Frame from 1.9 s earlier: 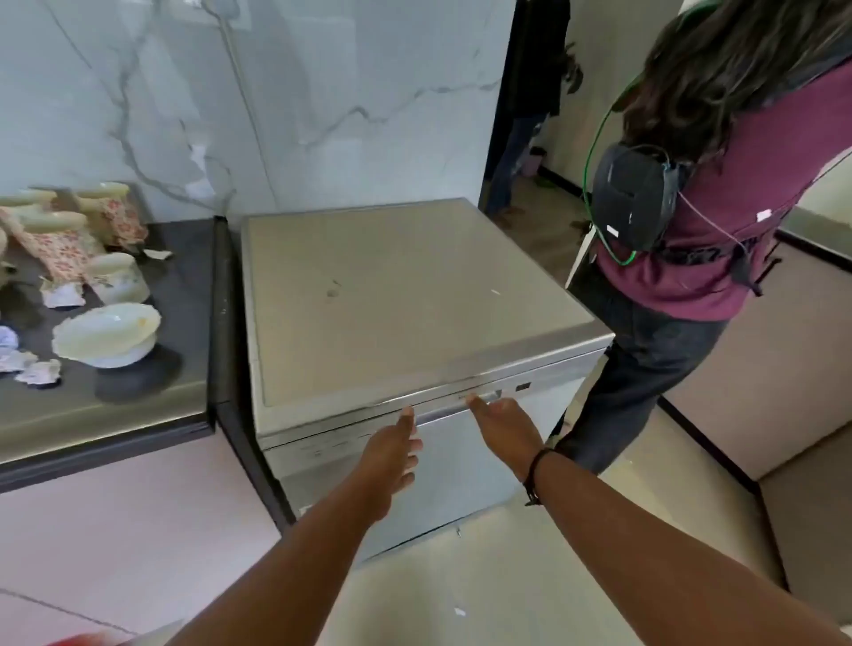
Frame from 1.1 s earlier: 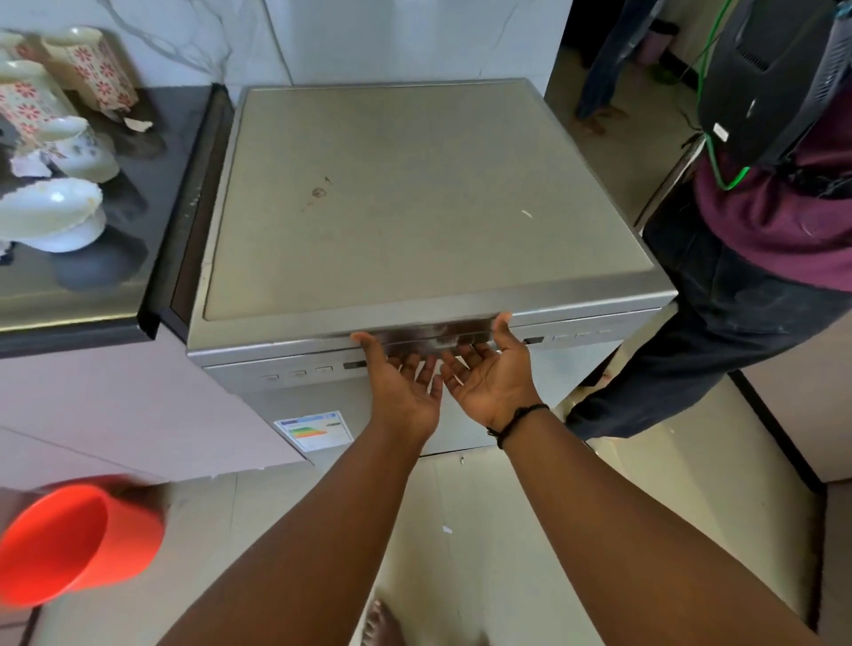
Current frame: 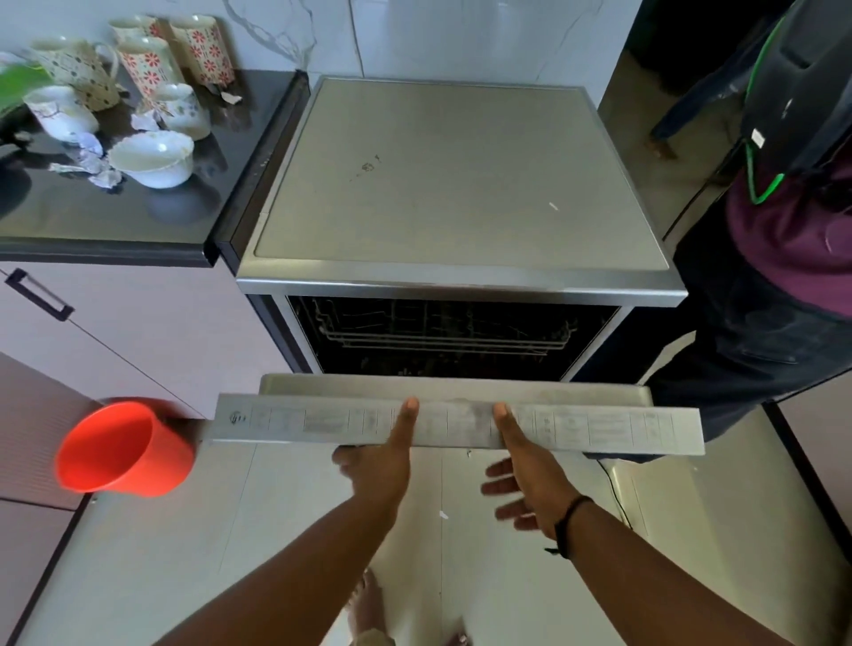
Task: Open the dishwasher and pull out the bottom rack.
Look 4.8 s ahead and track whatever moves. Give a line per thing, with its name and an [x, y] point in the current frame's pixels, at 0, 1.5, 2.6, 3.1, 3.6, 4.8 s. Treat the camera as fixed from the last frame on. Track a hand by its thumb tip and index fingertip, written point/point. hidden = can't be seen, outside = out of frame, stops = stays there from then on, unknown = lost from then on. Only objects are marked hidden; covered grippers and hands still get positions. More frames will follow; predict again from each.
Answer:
silver dishwasher door: [457, 416] [437, 553] [441, 540] stops
left hand: [419, 404]/[361, 431] outside outside outside [390, 557]/[378, 523] [412, 419]/[399, 385]
right hand: [503, 408]/[483, 471] outside outside outside/[491, 632] [465, 546]/[486, 517] [468, 429]/[483, 394]

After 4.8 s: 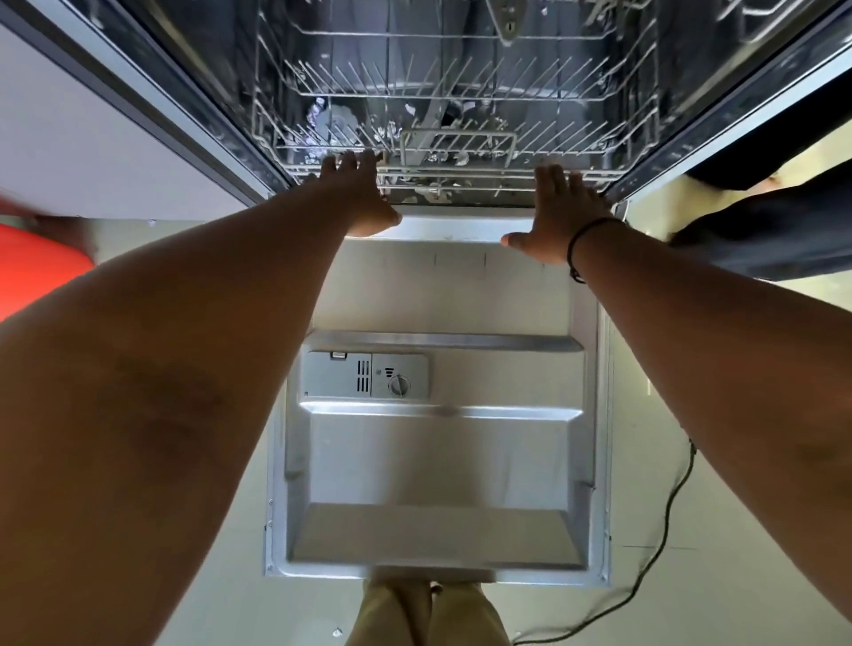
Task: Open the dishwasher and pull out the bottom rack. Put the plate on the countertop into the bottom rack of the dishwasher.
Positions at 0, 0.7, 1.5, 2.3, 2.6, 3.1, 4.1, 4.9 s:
lower wire dishwasher rack: [453, 107] [449, 147] [442, 341] [431, 407] [345, 356] stops
left hand: [395, 215]/[367, 143] [387, 293]/[360, 256] [361, 591]/[361, 536] outside/[221, 632] outside unknown
right hand: [506, 233]/[543, 160] [512, 308]/[533, 264] [512, 591]/[516, 531] outside/[503, 605] outside/[326, 620] unknown

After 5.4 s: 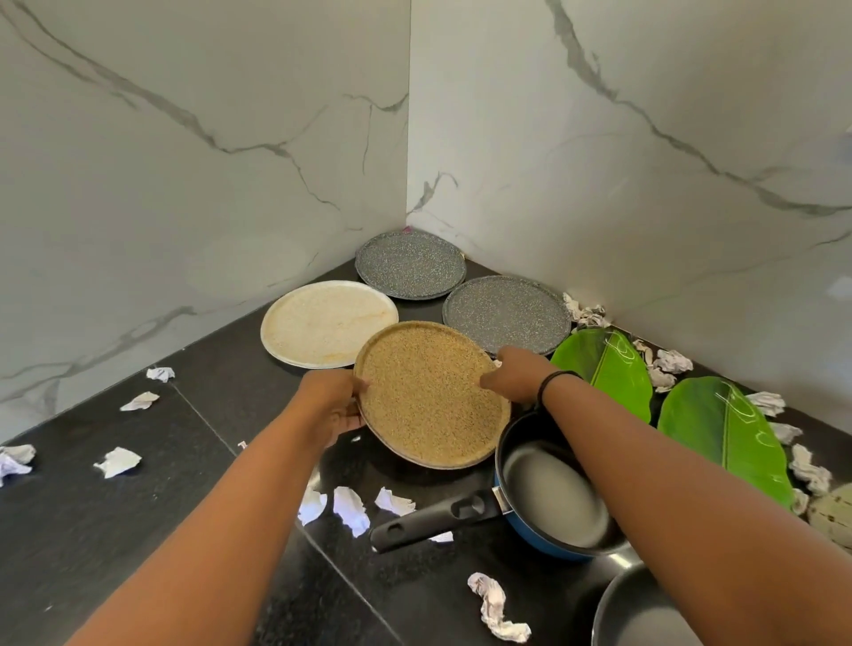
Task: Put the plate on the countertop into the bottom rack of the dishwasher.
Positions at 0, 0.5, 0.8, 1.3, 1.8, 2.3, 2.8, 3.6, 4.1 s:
tan speckled plate: [431, 394] [446, 305] [619, 381] outside hidden hidden hidden hidden hidden
left hand: [366, 389]/[371, 385] [372, 320]/[373, 314] [524, 376]/[528, 374] outside unknown
right hand: [477, 377]/[498, 362] [518, 331]/[534, 322] [745, 413]/[747, 416] outside unknown

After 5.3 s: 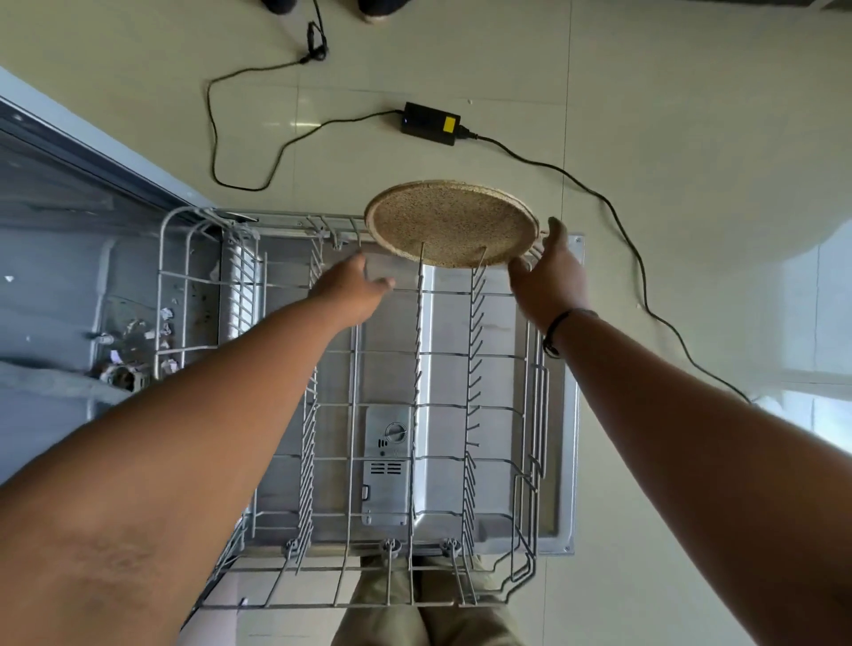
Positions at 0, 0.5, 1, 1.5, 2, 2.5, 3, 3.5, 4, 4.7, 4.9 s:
left hand: [392, 276]/[361, 244] [338, 485]/[311, 407] unknown
right hand: [514, 256]/[550, 218] [421, 455]/[454, 358] unknown

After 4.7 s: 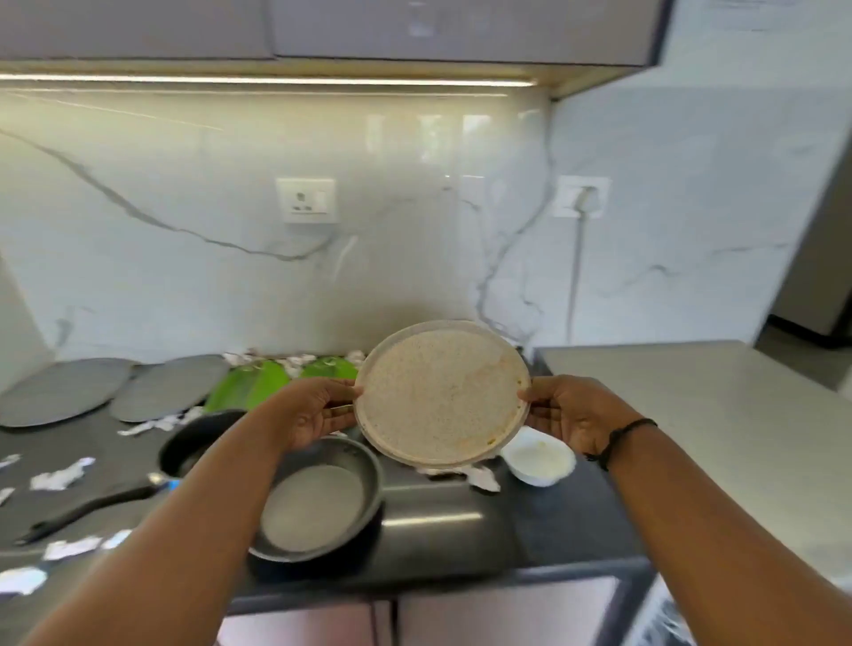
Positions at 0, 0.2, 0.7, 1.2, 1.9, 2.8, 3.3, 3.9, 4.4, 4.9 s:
cream plate: [442, 394] [648, 468] outside outside outside outside outside outside outside outside
left hand: [362, 394]/[367, 387] [550, 443]/[550, 440] outside outside outside outside outside outside outside outside
right hand: [517, 399]/[513, 394] [765, 496]/[752, 483] outside outside outside outside outside outside outside outside

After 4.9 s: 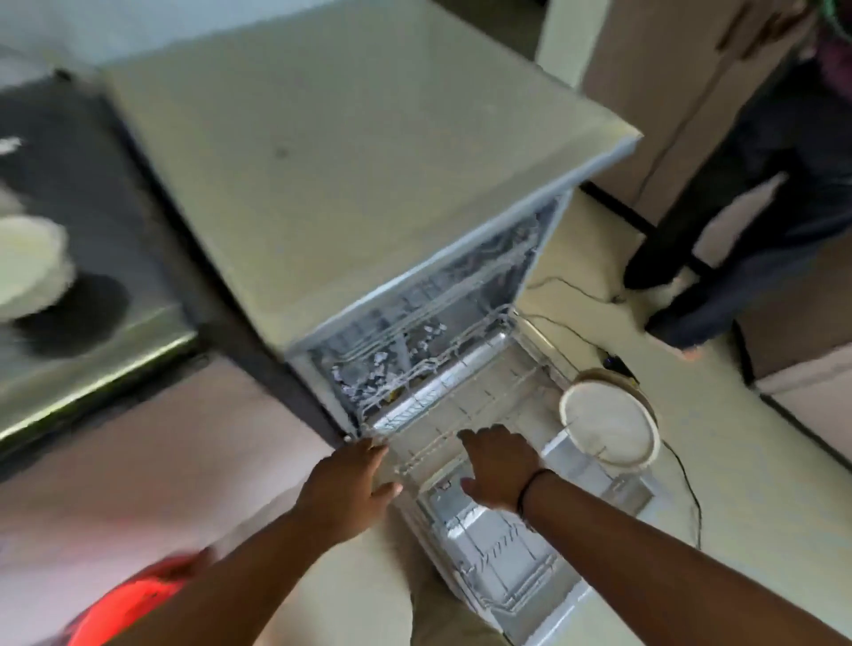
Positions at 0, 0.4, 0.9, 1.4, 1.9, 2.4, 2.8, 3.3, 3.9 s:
left hand: [401, 477]/[389, 433] outside unknown
right hand: [459, 474]/[463, 427] outside unknown

